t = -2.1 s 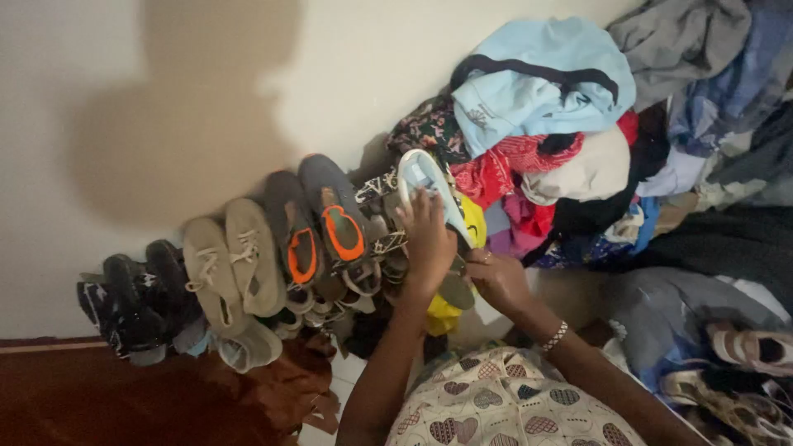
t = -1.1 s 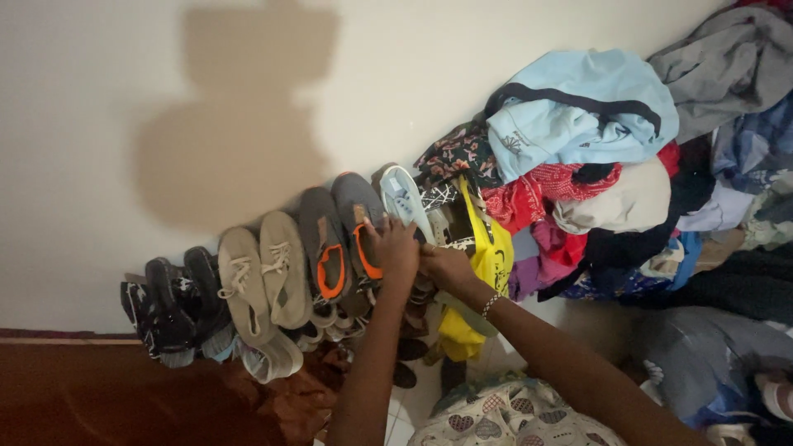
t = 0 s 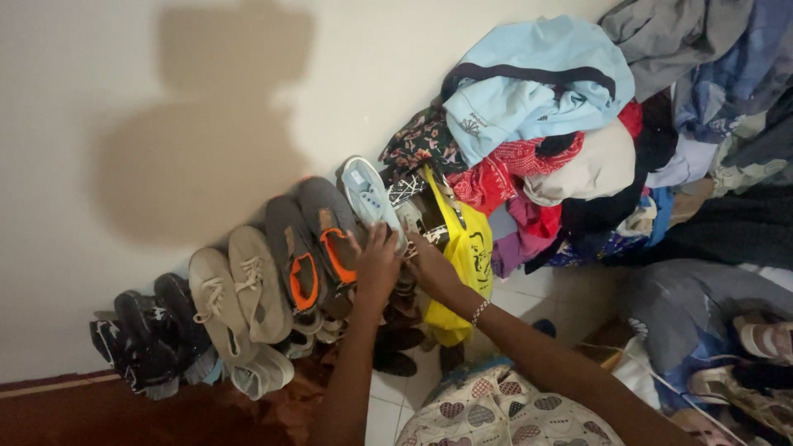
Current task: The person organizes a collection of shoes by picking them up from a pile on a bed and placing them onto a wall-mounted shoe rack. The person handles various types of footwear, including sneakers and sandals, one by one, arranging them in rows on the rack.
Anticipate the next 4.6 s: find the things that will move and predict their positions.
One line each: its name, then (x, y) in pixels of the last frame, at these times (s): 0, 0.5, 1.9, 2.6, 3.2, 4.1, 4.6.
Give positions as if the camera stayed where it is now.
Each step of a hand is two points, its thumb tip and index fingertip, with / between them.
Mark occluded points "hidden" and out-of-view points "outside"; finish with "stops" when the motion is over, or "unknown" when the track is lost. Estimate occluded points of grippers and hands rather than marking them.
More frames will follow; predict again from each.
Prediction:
light blue canvas sneaker: (373, 203) (372, 194) (381, 222) (402, 196) stops
left hand: (397, 256)/(394, 234) (388, 239)/(383, 214) (409, 273)/(396, 256) (496, 286)/(507, 259) (660, 310)/(698, 298) outside outside
right hand: (407, 262)/(407, 233) (404, 274)/(403, 244) (428, 299)/(426, 263) (502, 301)/(504, 261) (663, 332)/(681, 298) outside (788, 408)/outside

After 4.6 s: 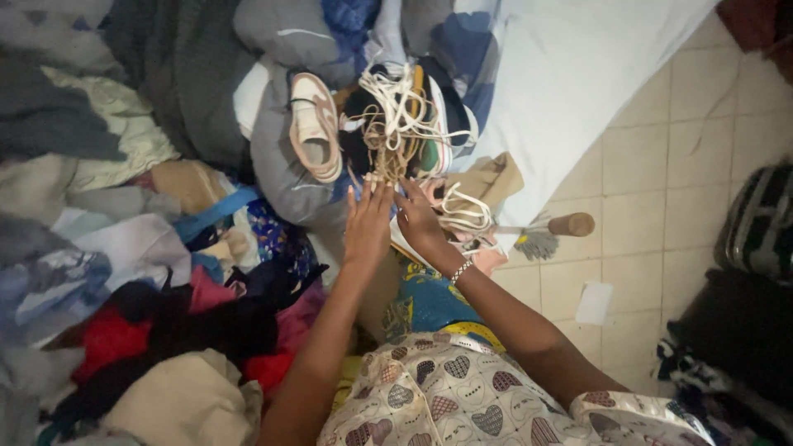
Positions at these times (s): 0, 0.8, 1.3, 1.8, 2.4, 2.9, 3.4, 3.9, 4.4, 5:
light blue canvas sneaker: hidden hidden (447, 206) (394, 340) outside outside outside outside outside outside
left hand: (383, 211)/(388, 184) (390, 223)/(398, 196) (382, 235)/(381, 211) (397, 284)/(343, 262) outside outside outside outside outside outside
right hand: (402, 212)/(393, 190) (477, 208)/(483, 200) (456, 197)/(468, 194) (402, 247)/(407, 238) outside outside outside outside outside outside

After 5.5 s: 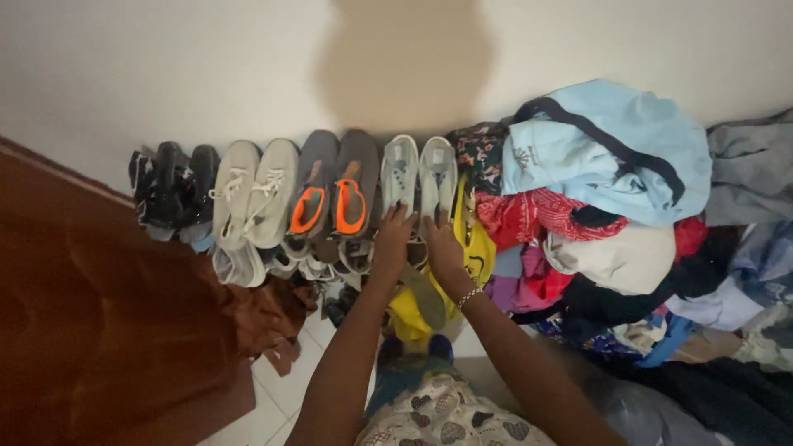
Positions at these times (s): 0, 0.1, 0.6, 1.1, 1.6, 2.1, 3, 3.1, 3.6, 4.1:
light blue canvas sneaker: (437, 178) (439, 174) (442, 185) (421, 201) (417, 207) (414, 205) (414, 205) (414, 205) (413, 213) (414, 200)
left hand: (408, 229)/(416, 212) (406, 228)/(415, 209) (416, 235)/(431, 218) (415, 260)/(424, 244) (404, 273)/(420, 257) (401, 268)/(415, 253) (393, 266)/(409, 247) (395, 271)/(412, 247) (401, 267)/(409, 250) (403, 267)/(410, 244)
right hand: (431, 236)/(426, 216) (434, 231)/(427, 213) (437, 240)/(442, 224) (440, 262)/(441, 246) (440, 266)/(438, 245) (470, 259)/(483, 234) (427, 257)/(440, 237) (423, 263)/(435, 244) (438, 266)/(440, 249) (442, 257)/(449, 230)

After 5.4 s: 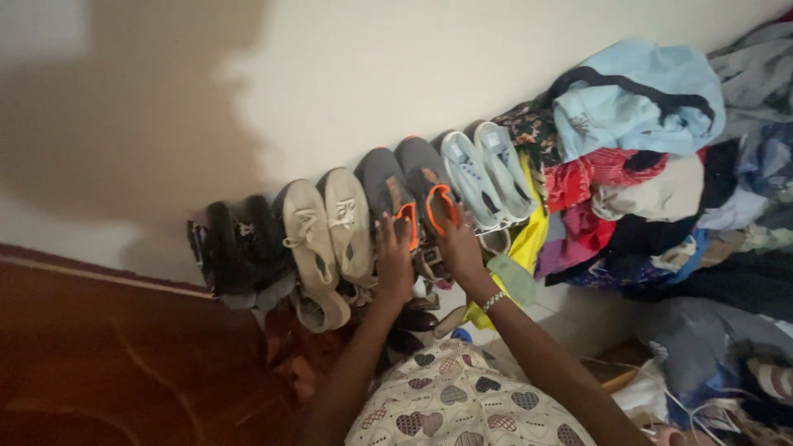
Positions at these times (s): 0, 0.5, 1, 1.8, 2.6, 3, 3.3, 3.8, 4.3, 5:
left hand: (405, 244)/(407, 217) (394, 248)/(384, 212) (372, 245)/(385, 218) (340, 231)/(336, 200) (338, 234)/(338, 204) (342, 234)/(341, 204) (363, 238)/(364, 207) (412, 266)/(409, 222) (451, 297)/(455, 260) (542, 355)/(558, 322)
right hand: (441, 236)/(441, 218) (400, 248)/(397, 212) (392, 236)/(387, 214) (377, 252)/(375, 212) (365, 251)/(358, 209) (371, 242)/(359, 208) (374, 250)/(373, 211) (407, 251)/(414, 216) (460, 290)/(467, 257) (540, 341)/(545, 315)

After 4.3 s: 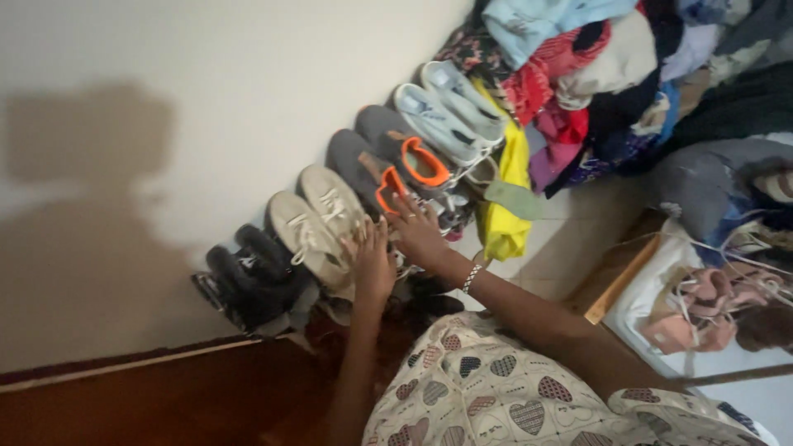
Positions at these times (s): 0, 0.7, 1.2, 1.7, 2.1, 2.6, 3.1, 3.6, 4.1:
left hand: (392, 255)/(380, 221) (482, 270)/(480, 234) (598, 264)/(613, 219) (694, 249)/(731, 210) (755, 243)/outside outside outside outside outside
right hand: (396, 245)/(389, 214) (481, 258)/(475, 235) (598, 247)/(602, 223) (696, 239)/(706, 213) (766, 244)/outside outside outside outside outside

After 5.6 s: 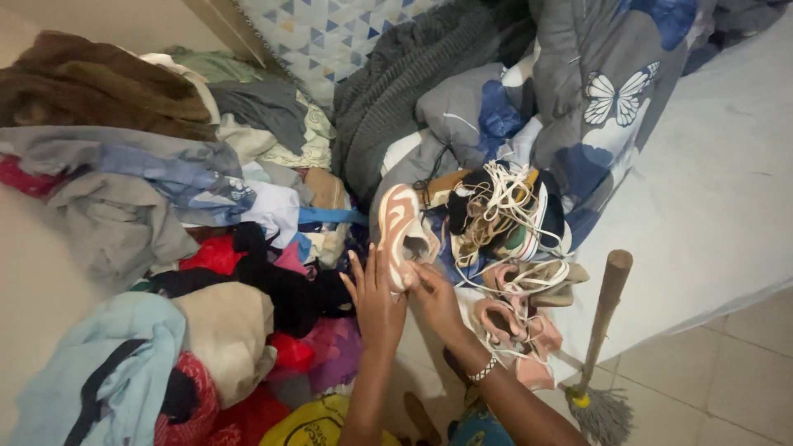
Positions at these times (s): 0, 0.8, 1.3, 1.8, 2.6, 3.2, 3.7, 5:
pink and white sneaker: (405, 237) (394, 238) (366, 249) (334, 332) outside outside outside outside
left hand: (404, 287)/(378, 248) (392, 322)/(374, 301) (373, 344)/(343, 329) outside outside outside outside outside
right hand: (408, 281)/(407, 263) (430, 223)/(437, 191) (490, 221)/(520, 200) outside/(351, 384) outside outside outside outside

